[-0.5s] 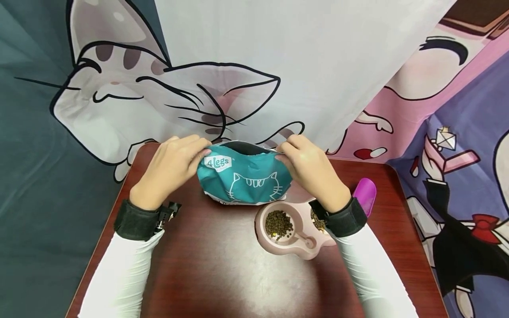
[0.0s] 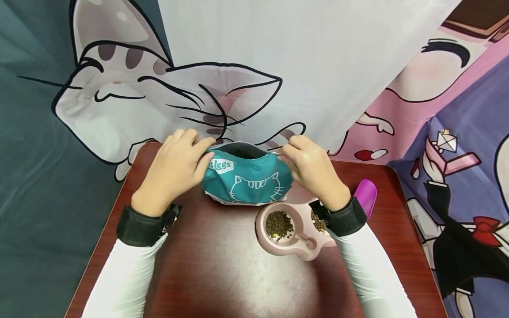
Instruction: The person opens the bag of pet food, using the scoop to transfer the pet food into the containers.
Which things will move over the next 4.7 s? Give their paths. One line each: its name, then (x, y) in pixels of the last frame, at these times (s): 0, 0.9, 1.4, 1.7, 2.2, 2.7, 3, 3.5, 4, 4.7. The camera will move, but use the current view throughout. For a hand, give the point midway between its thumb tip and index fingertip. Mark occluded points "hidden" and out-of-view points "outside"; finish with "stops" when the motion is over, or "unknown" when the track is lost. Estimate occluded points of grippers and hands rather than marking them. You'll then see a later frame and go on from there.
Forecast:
left hand: (207, 147) (261, 156) (262, 157) (258, 155) (253, 156) (247, 155) (241, 155) (241, 156) (233, 156) (227, 156)
right hand: (273, 155) (274, 156) (268, 157) (270, 158) (268, 157) (262, 156) (261, 155) (248, 155) (244, 155) (241, 154)

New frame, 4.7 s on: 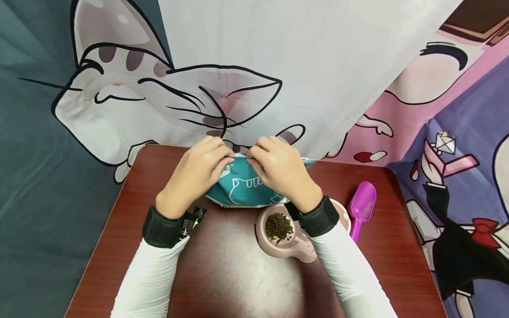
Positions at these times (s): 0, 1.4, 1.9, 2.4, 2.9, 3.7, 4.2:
left hand: (228, 158) (212, 159) (211, 159) (202, 159) (202, 162) (198, 158) (197, 153)
right hand: (242, 156) (229, 156) (219, 156) (214, 155) (214, 155) (278, 161) (288, 163)

